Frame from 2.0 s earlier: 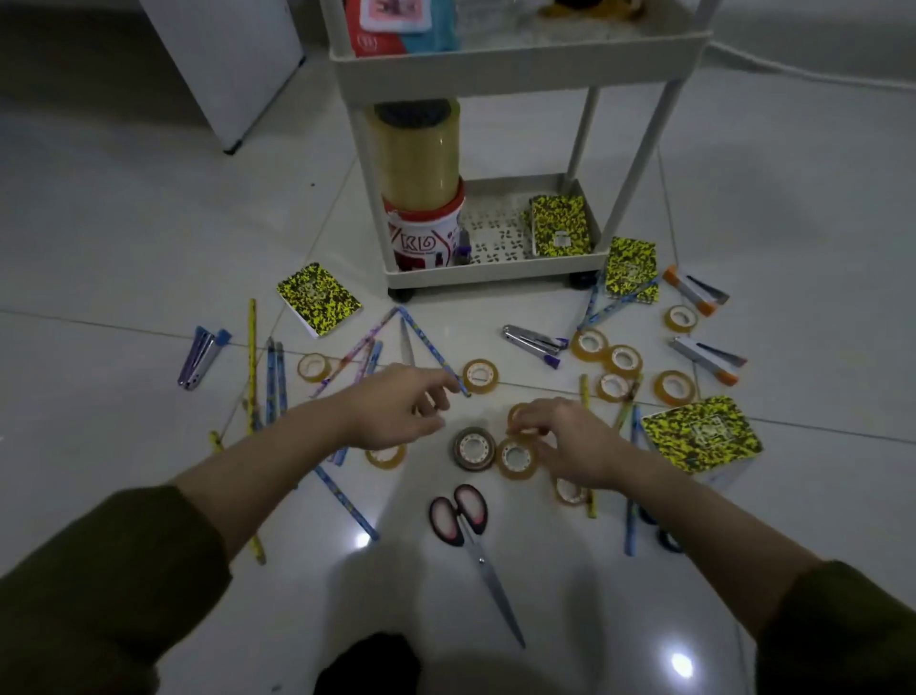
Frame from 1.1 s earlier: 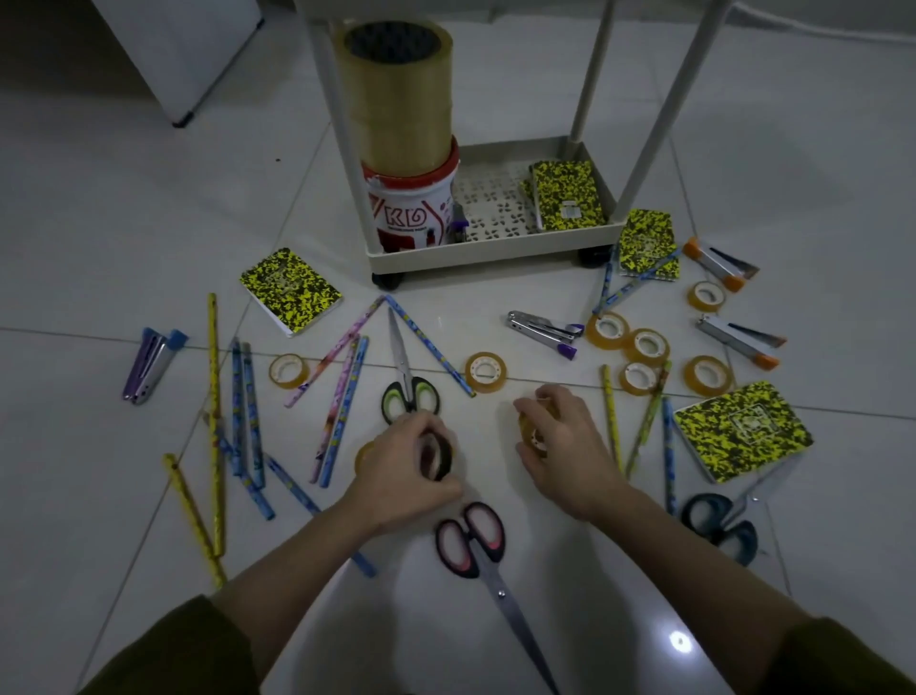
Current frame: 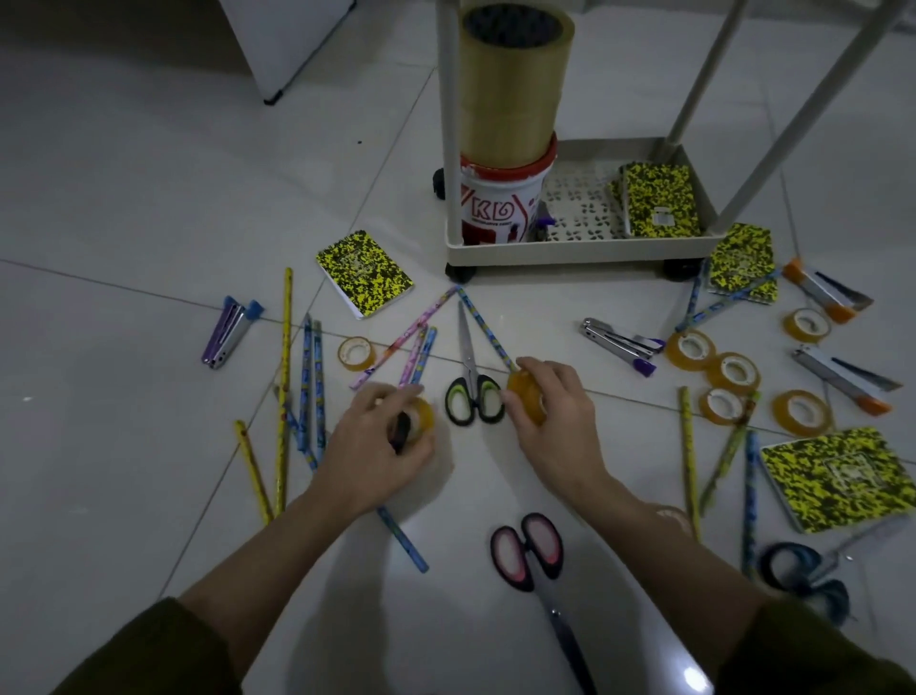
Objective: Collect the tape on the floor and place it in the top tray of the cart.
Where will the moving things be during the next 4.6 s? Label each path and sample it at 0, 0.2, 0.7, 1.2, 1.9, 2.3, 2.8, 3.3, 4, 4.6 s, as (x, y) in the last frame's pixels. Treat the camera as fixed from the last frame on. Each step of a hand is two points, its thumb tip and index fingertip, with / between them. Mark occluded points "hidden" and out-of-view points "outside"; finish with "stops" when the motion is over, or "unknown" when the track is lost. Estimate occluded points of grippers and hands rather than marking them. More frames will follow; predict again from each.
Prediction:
black tape roll: (399, 430) (337, 358) (356, 352) (374, 334) (415, 291) (650, 6) outside outside outside outside
yellow tape roll: (418, 420) (353, 350) (371, 356) (387, 335) (426, 282) outside outside outside outside outside
yellow tape roll: (356, 353) (363, 355) (379, 361) (402, 339) (456, 288) (709, 25) outside outside stops
yellow tape roll: (527, 397) (489, 405) (498, 395) (488, 366) (506, 283) (763, 67) outside outside outside outside
yellow tape roll: (534, 408) (500, 416) (510, 404) (499, 373) (530, 290) (805, 77) outside hidden hidden hidden
yellow tape roll: (520, 385) (477, 394) (482, 384) (466, 355) (470, 268) outside outside hidden hidden hidden
left hand: (441, 431)/(422, 385) (374, 351)/(352, 336) (392, 374)/(374, 353) (376, 352)/(367, 343) (498, 322)/(478, 256) (723, 89)/outside outside outside outside outside
right hand: (503, 394)/(516, 362) (462, 407)/(472, 375) (474, 395)/(482, 368) (465, 368)/(469, 348) (459, 280)/(468, 258) (703, 49)/(698, 10) outside outside outside outside

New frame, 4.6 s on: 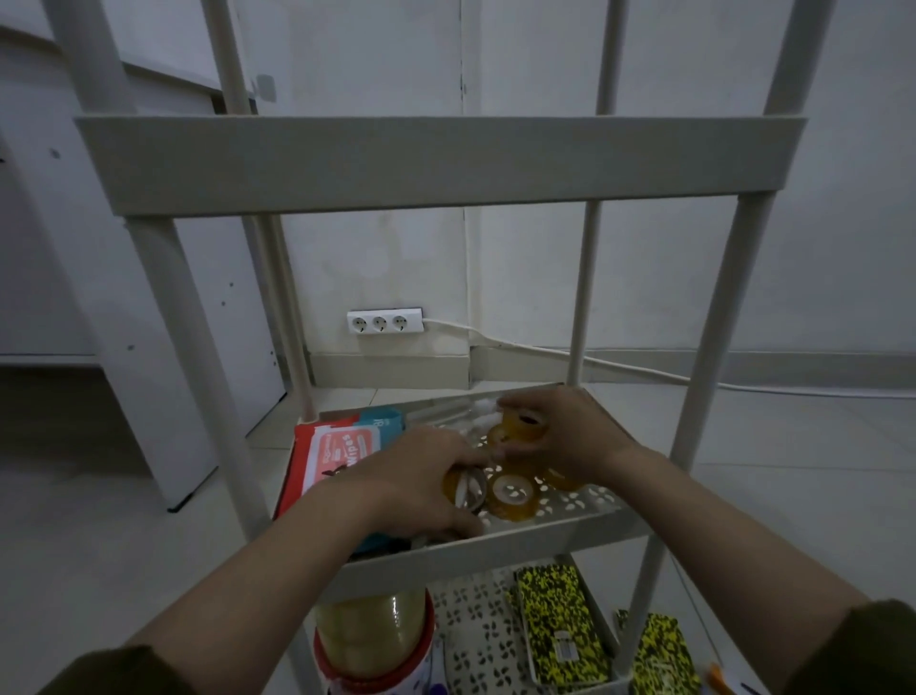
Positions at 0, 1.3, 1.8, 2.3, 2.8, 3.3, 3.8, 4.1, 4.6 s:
black tape roll: (471, 490) (442, 477) (471, 492) (465, 500) stops
left hand: (499, 515)/(510, 444) (473, 511)/(463, 428) (504, 512)/(488, 445) (478, 484)/(487, 456) outside outside outside outside outside
right hand: (488, 448)/(493, 394) (494, 458)/(457, 421) (525, 457)/(500, 451) (544, 481)/(517, 483) outside outside outside outside outside

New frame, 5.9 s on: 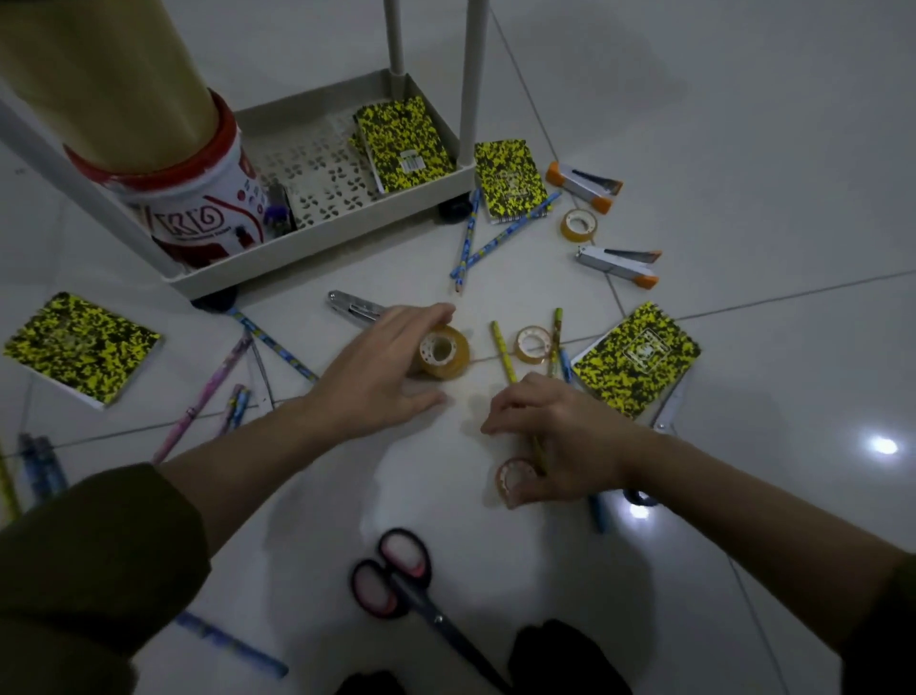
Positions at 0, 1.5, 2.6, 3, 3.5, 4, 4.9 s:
yellow tape roll: (442, 353) (474, 302) (384, 70) hidden outside outside hidden
yellow tape roll: (449, 357) (477, 321) (418, 157) outside hidden hidden hidden
yellow tape roll: (534, 344) (467, 312) (373, 122) hidden outside outside outside
yellow tape roll: hidden (577, 219) (462, 43) hidden outside outside outside
yellow tape roll: (518, 481) (579, 218) (476, 63) outside outside outside hidden
yellow tape roll: (578, 225) (583, 211) (492, 62) outside outside outside hidden
left hand: (448, 394)/(446, 310) (493, 336)/(483, 295) (442, 198)/(423, 106) outside outside outside outside
right hand: (502, 496)/(487, 428) (577, 228)/(578, 194) (459, 121)/outside outside outside outside outside

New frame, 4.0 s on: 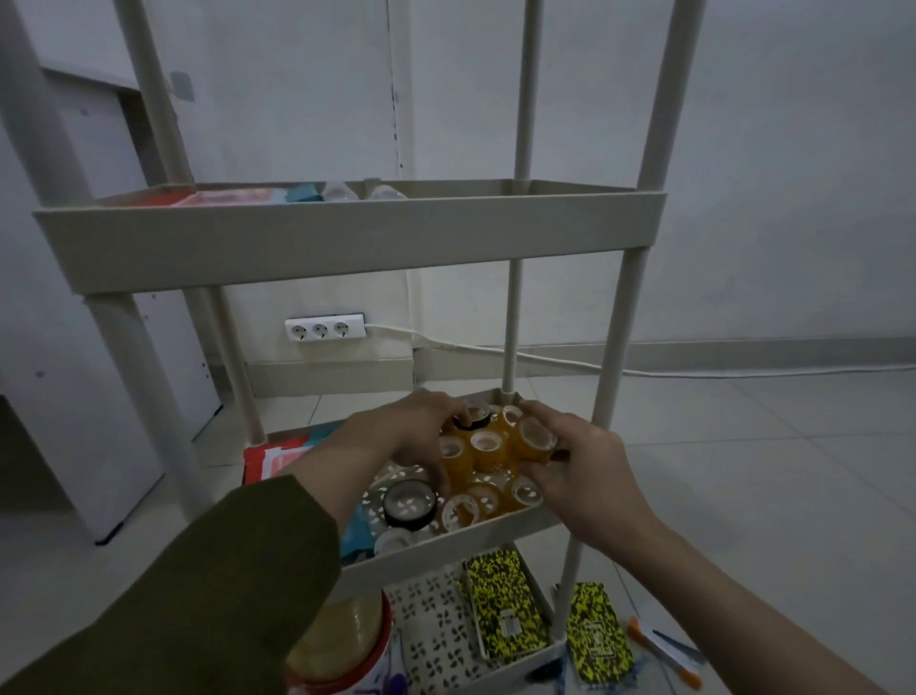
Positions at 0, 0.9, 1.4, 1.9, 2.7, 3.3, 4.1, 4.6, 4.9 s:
yellow tape roll: (461, 513) (461, 513) (461, 513) (461, 513) (461, 513) (448, 511) (430, 509) (444, 510) (444, 510)
yellow tape roll: (527, 444) (487, 454) (490, 450) (479, 455) (513, 441) hidden hidden hidden hidden
yellow tape roll: (537, 434) hidden hidden hidden hidden hidden (482, 468) (483, 474) (484, 478)
left hand: (452, 495)/(469, 422) (414, 476)/(428, 438) (422, 496)/(424, 451) (421, 494)/(425, 454) (435, 482)/(445, 456) (475, 498)/(484, 488) (441, 485)/(442, 468) (449, 480)/(457, 465) (449, 482)/(465, 464)
right hand: (520, 456)/(517, 393) (488, 458)/(472, 428) (486, 456)/(487, 440) (463, 475)/(463, 456) (510, 453)/(500, 410) (493, 473)/(478, 428) (459, 500)/(459, 443) (475, 491)/(456, 446) (475, 480)/(468, 430)

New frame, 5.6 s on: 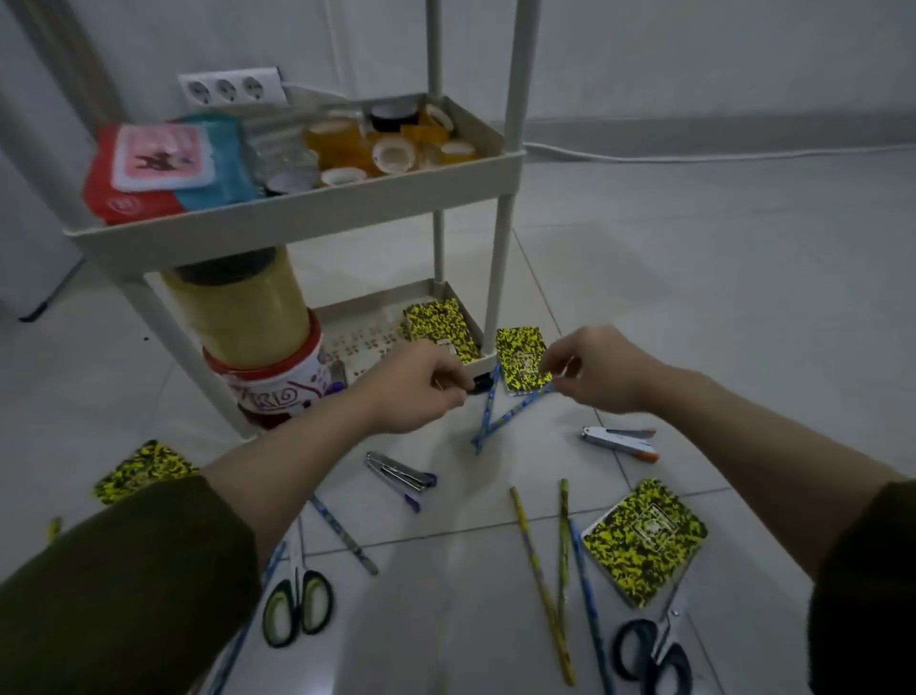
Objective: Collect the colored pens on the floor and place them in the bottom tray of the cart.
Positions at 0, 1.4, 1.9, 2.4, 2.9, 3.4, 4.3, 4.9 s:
blue patterned pen: (488, 408) (523, 494) (417, 471) (450, 433) (352, 468) hidden hidden hidden
blue patterned pen: (514, 411) (553, 501) (516, 469) (522, 383) (408, 479) hidden hidden hidden
yellow patterned pen: (542, 585) (543, 577) (433, 552) (419, 506) (307, 569) hidden hidden hidden
yellow-green patterned pen: (564, 556) (564, 556) (546, 513) (487, 451) (403, 518) hidden hidden hidden
blue patterned pen: (591, 605) (591, 605) (543, 591) (453, 482) (326, 520) hidden hidden hidden
blue patterned pen: (343, 535) (343, 535) (343, 535) (343, 535) (318, 541) (300, 545) outside hidden
pink patterned pen: hidden (225, 570) (225, 570) (225, 570) (225, 570) (233, 550) hidden hidden
pink patterned pen: hidden (259, 590) (259, 590) (259, 590) (234, 617) (211, 640) hidden hidden
blue patterned pen: hidden (272, 584) (272, 584) (272, 584) (248, 622) (226, 655) outside hidden
left hand: (463, 389)/(472, 386) (533, 527)/(506, 531) (430, 488)/(442, 505) (468, 460)/(474, 474) (366, 483)/(385, 501) (246, 617)/(197, 574) outside outside
right hand: (556, 376)/(539, 369) (550, 522)/(575, 508) (525, 487)/(534, 487) (508, 378)/(496, 382) (367, 451)/(363, 474) (305, 514)/(331, 493) (167, 676)/(182, 684) (120, 646)/(149, 655)

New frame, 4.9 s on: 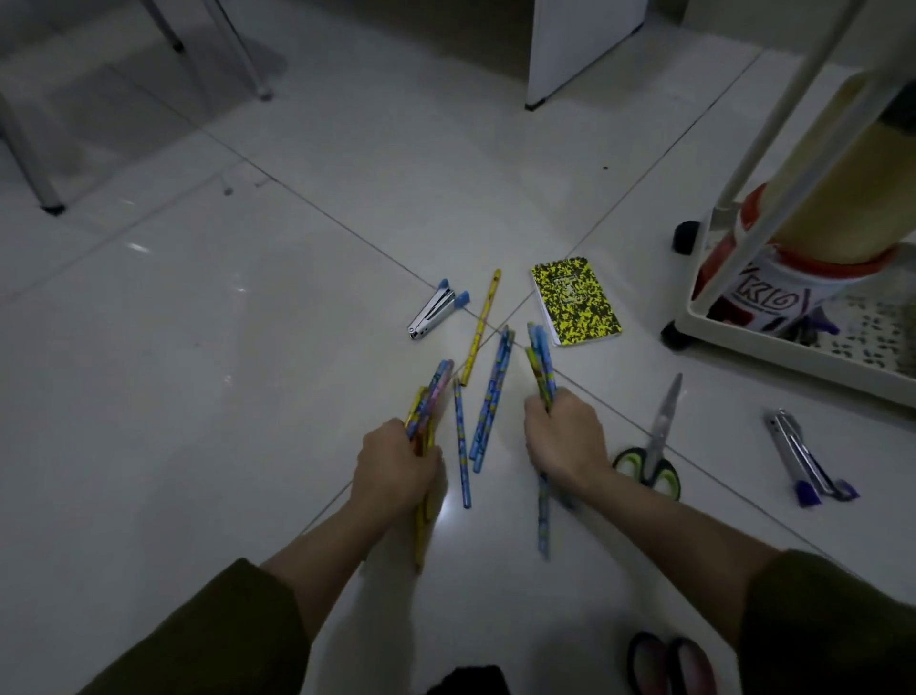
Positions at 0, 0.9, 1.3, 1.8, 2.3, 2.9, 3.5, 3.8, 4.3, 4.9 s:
blue patterned pen: (495, 401) (516, 369) hidden hidden hidden hidden hidden hidden hidden hidden
blue patterned pen: (488, 393) (507, 350) hidden hidden hidden hidden hidden hidden hidden hidden
blue patterned pen: (461, 443) (461, 443) (399, 451) (482, 367) hidden hidden hidden hidden hidden hidden
bunch of colored pens: hidden hidden hidden hidden (557, 302) (539, 348) (528, 279) (564, 287) (705, 305) outside
left hand: (439, 444)/(412, 449) (466, 409)/(438, 418) (393, 399)/(391, 407) (470, 308)/(482, 327) (563, 297)/(571, 277) (573, 318)/(577, 316) (551, 238)/(546, 255) (622, 276)/(622, 281) (744, 338)/(727, 330) outside/(911, 358)
right hand: (532, 394)/(537, 415) (494, 325)/(514, 340) (454, 324)/(471, 321) (512, 319)/(512, 320) (558, 307)/(559, 281) (531, 328)/(530, 300) (619, 337)/(582, 330) (640, 343)/(586, 325) (750, 242)/(722, 219) outside

